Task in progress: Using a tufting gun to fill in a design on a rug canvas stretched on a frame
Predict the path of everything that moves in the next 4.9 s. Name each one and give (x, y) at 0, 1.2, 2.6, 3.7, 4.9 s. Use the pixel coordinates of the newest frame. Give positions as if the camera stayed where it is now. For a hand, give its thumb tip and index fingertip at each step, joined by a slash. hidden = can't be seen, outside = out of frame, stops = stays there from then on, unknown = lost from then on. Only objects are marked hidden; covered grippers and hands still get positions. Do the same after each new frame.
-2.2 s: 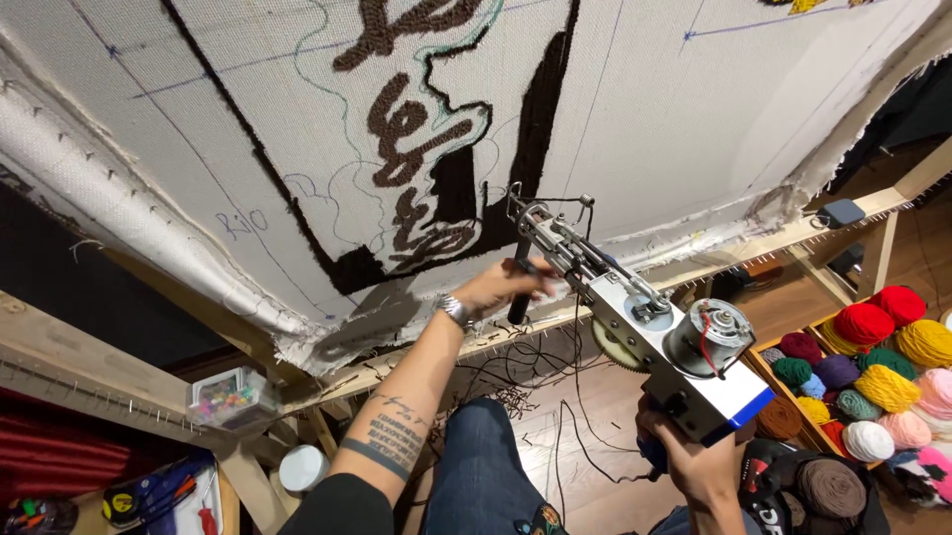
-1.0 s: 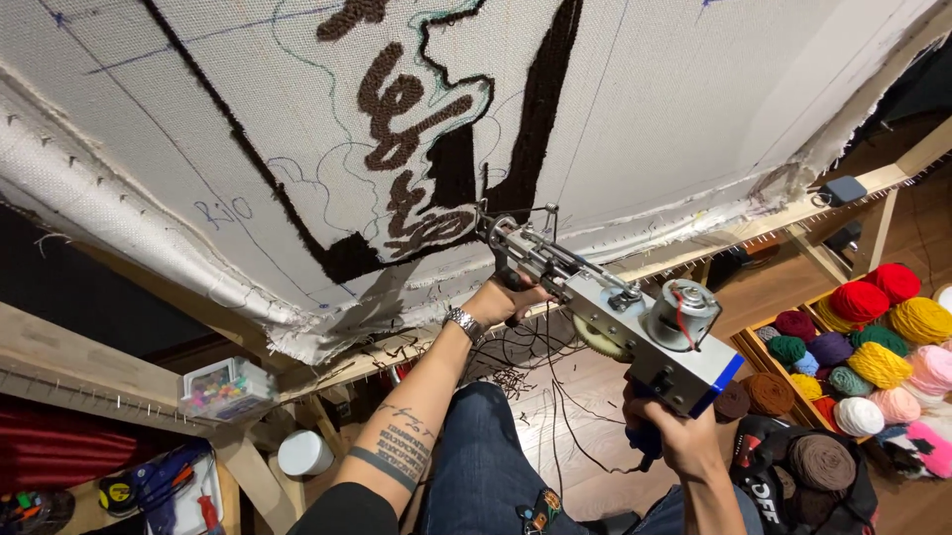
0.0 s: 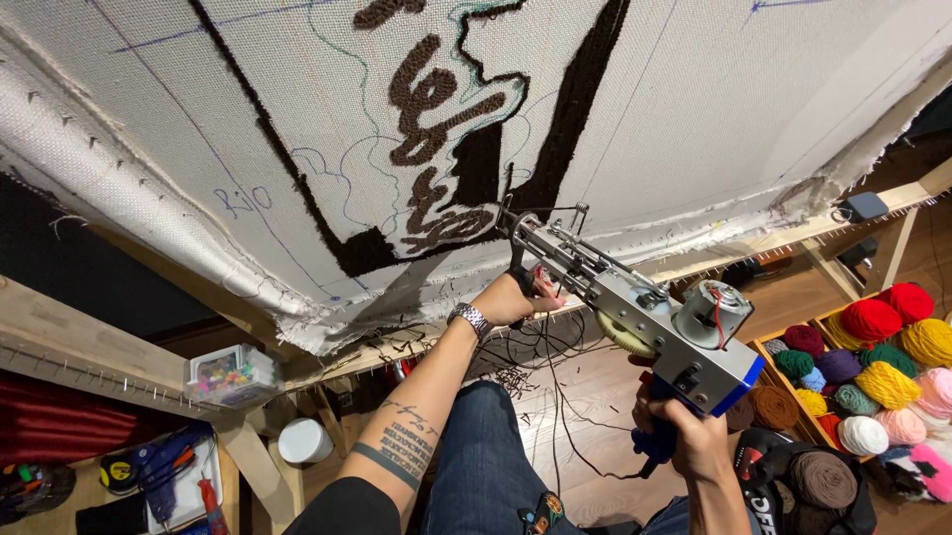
silver and blue tufting gun: (649, 321) (632, 309) (559, 299) (562, 294) (571, 281)
left hand: (561, 305)/(558, 306) (555, 299)/(547, 297) (480, 251)/(465, 266) (477, 210)/(454, 238) (466, 199)/(443, 188)
right hand: (652, 405)/(639, 370) (630, 389)/(623, 361) (552, 375)/(570, 344) (548, 372)/(565, 349) (551, 366)/(569, 338)

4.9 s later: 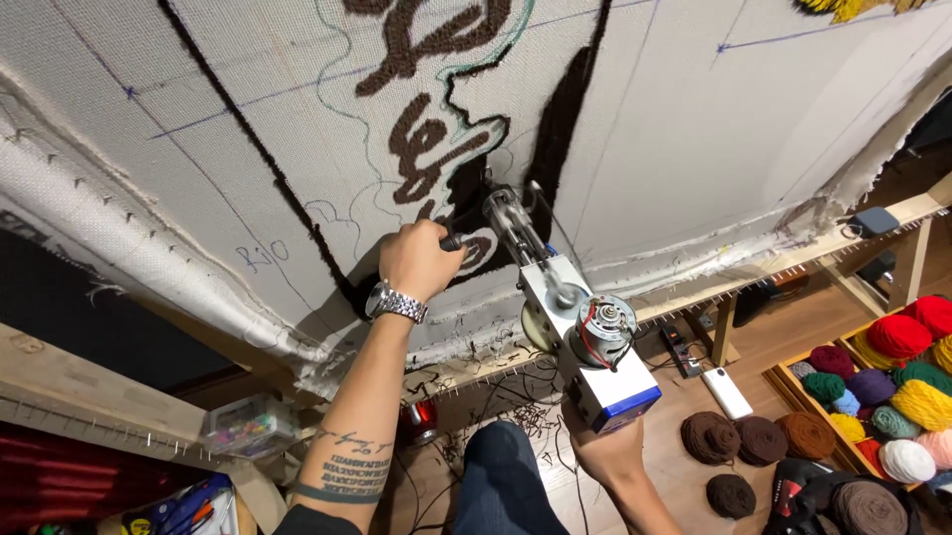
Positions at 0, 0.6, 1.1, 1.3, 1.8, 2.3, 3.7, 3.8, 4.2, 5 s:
silver and blue tufting gun: (576, 318) (579, 305) (584, 296) (587, 292) (633, 328) (685, 364) (736, 395) (713, 384) (656, 361) (646, 352)
left hand: (469, 245)/(447, 235) (459, 235)/(438, 256) (461, 224)/(441, 242) (461, 220)/(433, 244) (533, 270)/(530, 267) (604, 325)/(599, 331) (629, 354)/(627, 356) (611, 356)/(607, 357) (566, 340)/(574, 339) (562, 351)/(557, 351)
right hand: (563, 405)/(579, 375) (561, 403)/(579, 371) (562, 405)/(577, 377) (563, 404)/(570, 383) (615, 434)/(632, 401) (676, 462)/(684, 435) (726, 483)/(730, 450) (709, 477)/(704, 446) (674, 449)/(678, 421) (661, 435)/(655, 409)

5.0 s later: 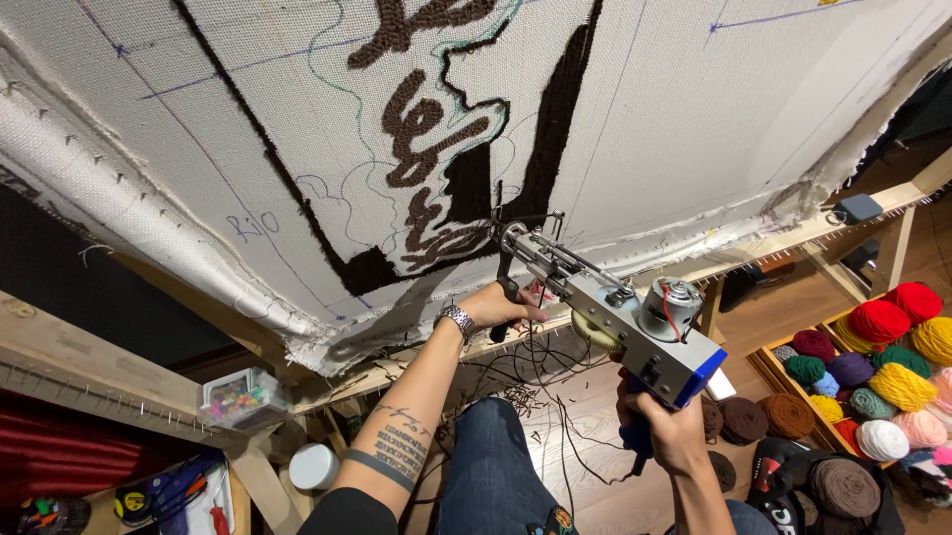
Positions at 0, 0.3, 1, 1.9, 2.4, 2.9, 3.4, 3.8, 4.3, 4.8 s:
silver and blue tufting gun: (625, 318) (624, 315) (554, 304) (554, 301) (555, 294) (560, 287) (562, 281) (563, 275) (566, 266) (571, 261)
left hand: (546, 318)/(541, 319) (543, 313)/(543, 316) (480, 258)/(459, 268) (462, 249)/(441, 258) (460, 236)/(439, 254) (458, 230)/(438, 247) (455, 222)/(434, 240) (453, 215)/(431, 233) (453, 203)/(429, 222) (455, 192)/(429, 215)
right hand: (636, 395)/(632, 372) (633, 392)/(632, 365) (544, 373)/(567, 343) (543, 373)/(561, 352) (544, 368)/(562, 347) (546, 371)/(568, 346) (548, 366)/(568, 342) (547, 361)/(570, 335) (548, 362)/(570, 338) (550, 355)/(569, 331)

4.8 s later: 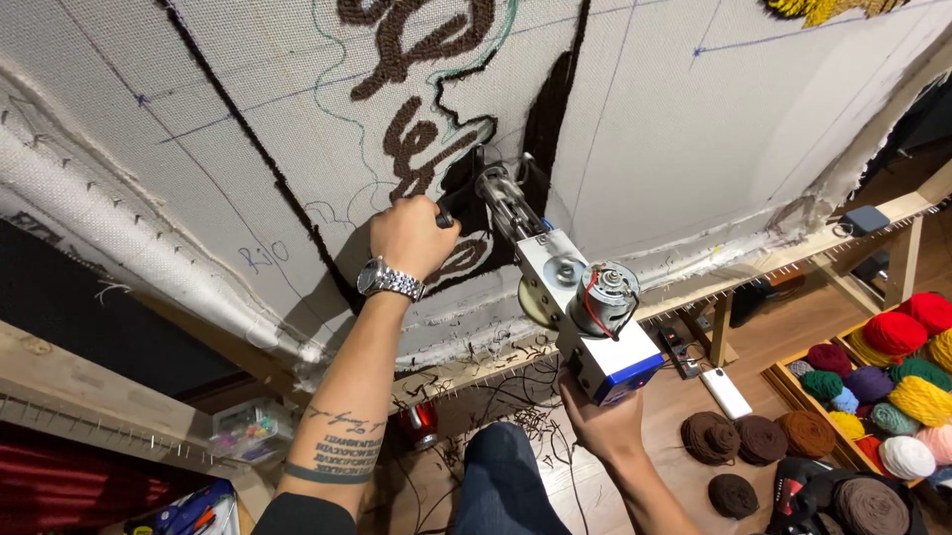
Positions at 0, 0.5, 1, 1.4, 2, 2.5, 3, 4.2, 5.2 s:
silver and blue tufting gun: (576, 288) (579, 281) (630, 323) (676, 356) (709, 356) (730, 363) (716, 360) (681, 371) (628, 348)
left hand: (459, 223)/(434, 247) (457, 215)/(432, 239) (528, 287)/(540, 269) (588, 314)/(585, 321) (536, 239)/(543, 218) (553, 243)/(552, 250) (506, 254)/(504, 259) (594, 337)/(572, 344) (559, 328)/(543, 317)
right hand: (558, 384)/(576, 358) (560, 387)/(569, 371) (623, 433)/(646, 392) (667, 457)/(689, 419) (696, 449)/(701, 422) (709, 456)/(718, 438) (704, 457)/(717, 437) (688, 465)/(684, 438) (638, 426)/(636, 412)

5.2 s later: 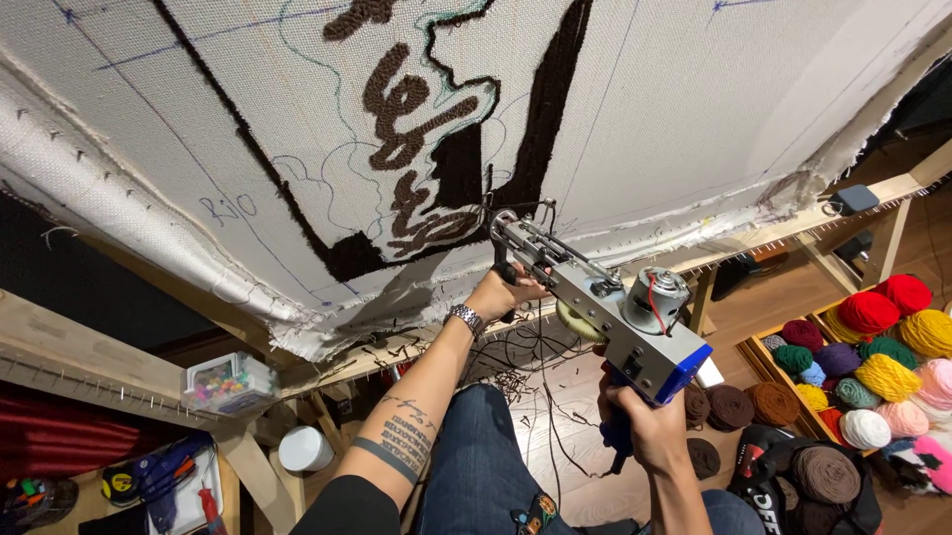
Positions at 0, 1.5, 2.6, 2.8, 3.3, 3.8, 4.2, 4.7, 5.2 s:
silver and blue tufting gun: (610, 312) (553, 290) (556, 287) (562, 284) (561, 275) (563, 264) (569, 261) (561, 264) (570, 260)
left hand: (542, 290)/(527, 278) (506, 260)/(475, 249) (478, 272)/(492, 241) (484, 266)/(475, 245) (474, 255)/(495, 230) (517, 217)/(496, 239) (485, 243)/(477, 239) (486, 247)/(483, 234) (506, 228)/(483, 228)
right hand: (613, 389)/(612, 376) (545, 360)/(560, 343) (544, 362)/(561, 341) (545, 358)/(560, 342) (545, 356)/(568, 331) (546, 353)/(564, 333) (547, 355)/(557, 344) (554, 351)/(566, 317) (558, 349)/(567, 326)

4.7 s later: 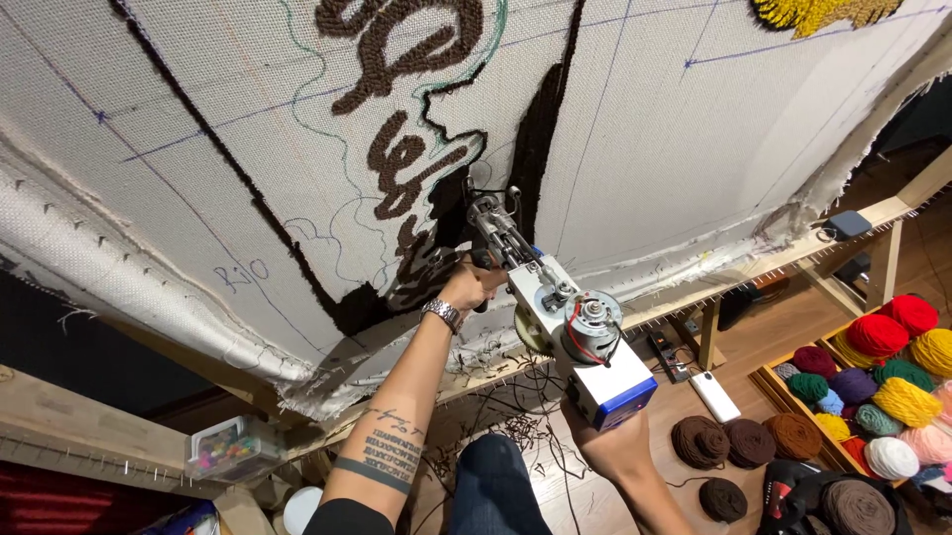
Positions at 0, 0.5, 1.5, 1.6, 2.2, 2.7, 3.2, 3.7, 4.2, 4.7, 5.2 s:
silver and blue tufting gun: (565, 312) (574, 308) (594, 292) (596, 292) (667, 344) (694, 366) (626, 374) (621, 371) (611, 360) (562, 337) (559, 341)
left hand: (489, 296)/(485, 283) (508, 277)/(485, 277) (524, 250)/(527, 250) (511, 264)/(510, 260) (571, 290)/(561, 297) (591, 314)/(582, 326) (561, 347)/(552, 353) (555, 352)/(541, 344) (548, 341)/(532, 335) (517, 313)/(508, 314) (503, 313)/(482, 327)
right hand: (566, 405)/(575, 369) (570, 403)/(577, 378) (580, 399)/(591, 377) (582, 400)/(585, 394) (658, 452)/(668, 414) (675, 465)/(678, 461) (641, 465)/(657, 455) (637, 461)/(653, 444) (630, 448)/(642, 434) (571, 430)/(594, 394) (560, 425)/(574, 403)

